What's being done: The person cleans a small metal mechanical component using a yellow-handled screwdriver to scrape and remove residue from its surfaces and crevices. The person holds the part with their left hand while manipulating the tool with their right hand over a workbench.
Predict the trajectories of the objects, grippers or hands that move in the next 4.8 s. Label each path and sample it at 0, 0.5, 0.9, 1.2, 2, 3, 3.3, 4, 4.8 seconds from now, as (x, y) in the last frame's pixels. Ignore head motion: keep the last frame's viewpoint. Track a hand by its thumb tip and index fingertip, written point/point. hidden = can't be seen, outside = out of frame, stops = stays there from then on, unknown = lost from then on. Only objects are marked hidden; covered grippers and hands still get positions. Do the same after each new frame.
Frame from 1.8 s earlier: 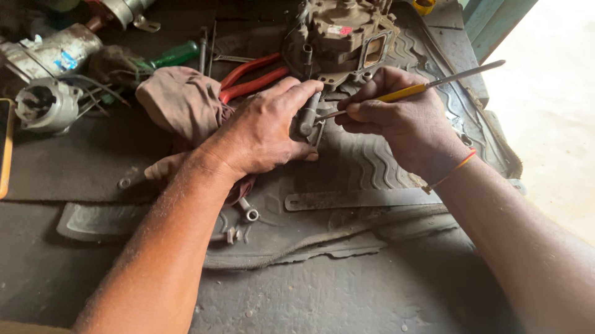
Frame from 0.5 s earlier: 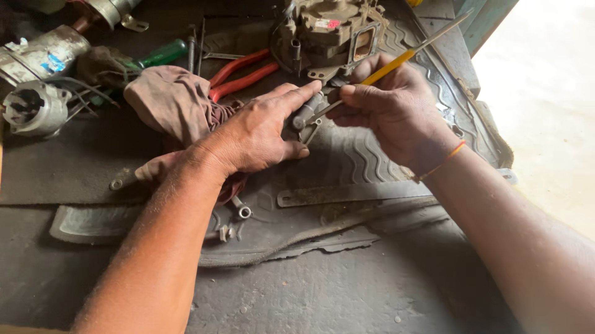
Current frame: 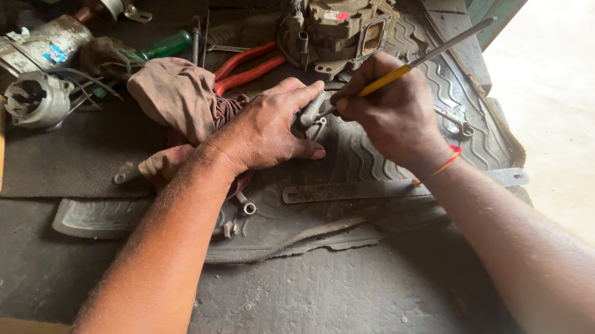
yellow-handled screwdriver: (389, 78) (411, 67) (402, 81) (386, 92) (368, 114) (362, 102) (348, 108) (395, 73) (387, 74)
left hand: (318, 157)/(321, 82) (311, 160)/(321, 84) (305, 150)/(323, 95) (301, 146)/(323, 94) (297, 147)/(318, 96) (297, 150)/(321, 95) (297, 148)/(325, 98) (300, 152)/(328, 101) (297, 142)/(325, 97)
right hand: (341, 103)/(351, 94) (364, 86)/(380, 73) (353, 104)/(362, 93) (338, 113)/(350, 103) (329, 122)/(330, 115) (325, 120)/(327, 111) (320, 119)/(324, 110) (347, 97)/(353, 86) (348, 93)/(353, 81)

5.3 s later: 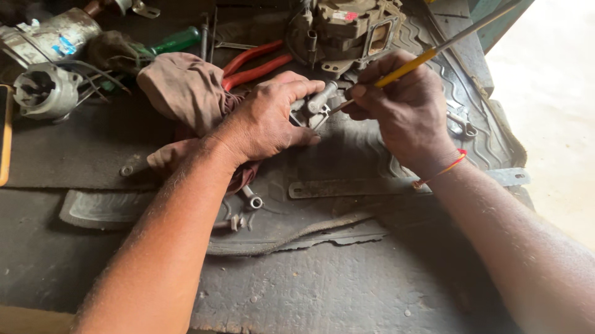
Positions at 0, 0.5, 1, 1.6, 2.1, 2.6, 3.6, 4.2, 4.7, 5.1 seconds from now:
yellow-handled screwdriver: (407, 68) (387, 77) (380, 87) (378, 89) (370, 99) (377, 87) (376, 80) (379, 78) (382, 81) (385, 80)
right hand: (359, 88)/(365, 79) (342, 98)/(348, 92) (337, 106)/(340, 96) (334, 111)/(334, 102) (329, 113)/(332, 104) (337, 107)/(341, 100) (337, 99)/(344, 97) (340, 97)/(347, 97) (341, 98)/(343, 101) (341, 101)/(344, 103)

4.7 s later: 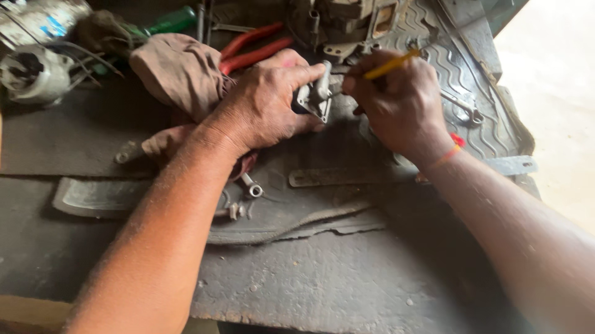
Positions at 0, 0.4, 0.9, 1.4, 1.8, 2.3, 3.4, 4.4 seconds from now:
yellow-handled screwdriver: (390, 65) (393, 64) (394, 59) (392, 66) (394, 64) (389, 72) (393, 97) (390, 84)
left hand: (318, 128)/(324, 66) (319, 125)/(324, 65) (318, 127)/(322, 66) (319, 126)/(323, 66) (318, 128)/(319, 65) (322, 128)/(323, 66) (323, 126)/(314, 70) (334, 128)/(327, 66)
right hand: (346, 83)/(348, 86) (346, 86)/(350, 88) (351, 79)/(353, 84) (344, 82)/(347, 84) (345, 86)/(347, 87) (340, 86)/(346, 87) (346, 103)/(343, 93) (345, 94)/(353, 88)

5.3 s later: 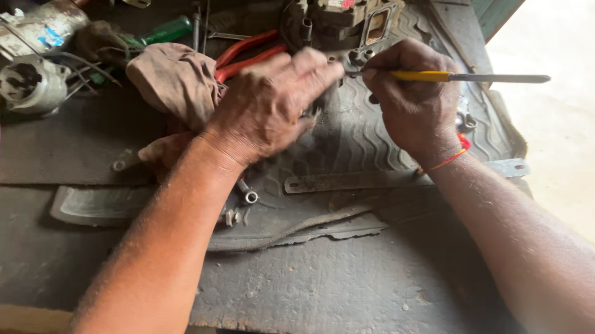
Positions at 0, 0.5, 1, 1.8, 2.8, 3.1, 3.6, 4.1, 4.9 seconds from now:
small silver metal cover with pipe: (321, 104) (305, 86) (305, 88) (299, 92) (294, 101) stops
yellow-handled screwdriver: (423, 76) (408, 84) (372, 97) (386, 80) (375, 97) (365, 98) (372, 93) stops
left hand: (318, 113)/(347, 59) (300, 117)/(315, 55) (305, 122)/(315, 57) (309, 98)/(299, 57) (294, 92)/(288, 79) (299, 94)/(294, 76) stops
right hand: (374, 68)/(373, 70) (355, 87)/(355, 86) (326, 107)/(329, 100) (333, 101)/(336, 102) (327, 107)/(331, 100) (321, 110)/(327, 104) (327, 107)/(331, 104) (327, 106)/(330, 103) (327, 113)/(324, 105)

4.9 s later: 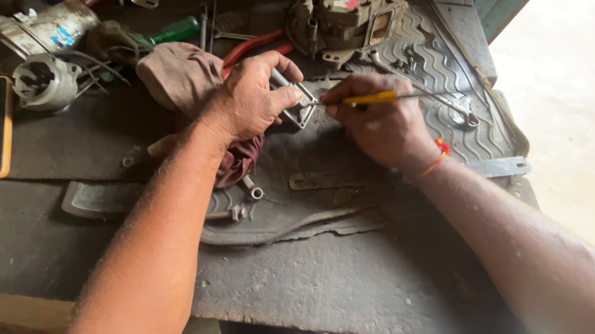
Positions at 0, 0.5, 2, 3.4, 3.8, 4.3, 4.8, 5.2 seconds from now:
yellow-handled screwdriver: (373, 97) (373, 99) (377, 88) (382, 85) (366, 100) (377, 86) (375, 87) (392, 74)
left hand: (299, 93)/(296, 82) (300, 93)/(297, 82) (303, 93)/(299, 79) (309, 98)/(302, 79) stops
right hand: (329, 114)/(326, 106) (330, 112)/(328, 105) (326, 110)/(328, 107) (332, 103)/(338, 103) (321, 108)/(331, 107) (326, 103)/(327, 108) (325, 101)/(330, 99) (340, 90)/(346, 97)

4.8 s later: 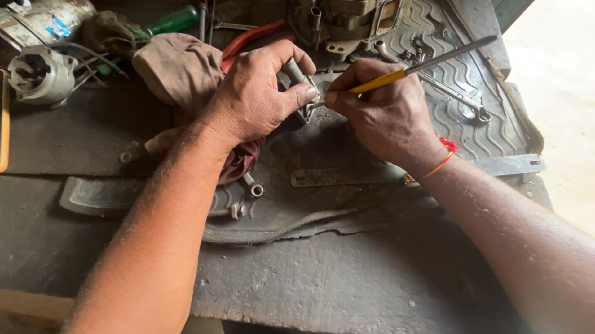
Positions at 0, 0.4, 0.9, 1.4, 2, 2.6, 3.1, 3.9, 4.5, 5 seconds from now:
small silver metal cover with pipe: (305, 95) (304, 96) (310, 77) (306, 87) (301, 91) stops
yellow-handled screwdriver: (381, 81) (399, 67) (438, 55) (391, 89) (393, 85) (377, 97) (387, 98) (394, 90) (380, 98) (381, 94)
left hand: (313, 92)/(306, 73) (311, 93)/(307, 77) (308, 86)/(309, 59) (307, 90)/(309, 59) (299, 86)/(298, 68) (297, 84)/(298, 68) (299, 85)/(298, 66) (299, 84)/(300, 67) (297, 83)/(297, 68) (297, 85)/(296, 71)
right hand: (328, 95)/(333, 93) (344, 84)/(350, 91) (373, 60)/(374, 63) (341, 92)/(344, 87) (343, 97)/(345, 94) (330, 102)/(331, 93) (330, 95)/(329, 85) (344, 100)/(344, 93) (336, 106)/(336, 99) (333, 103)/(333, 96)

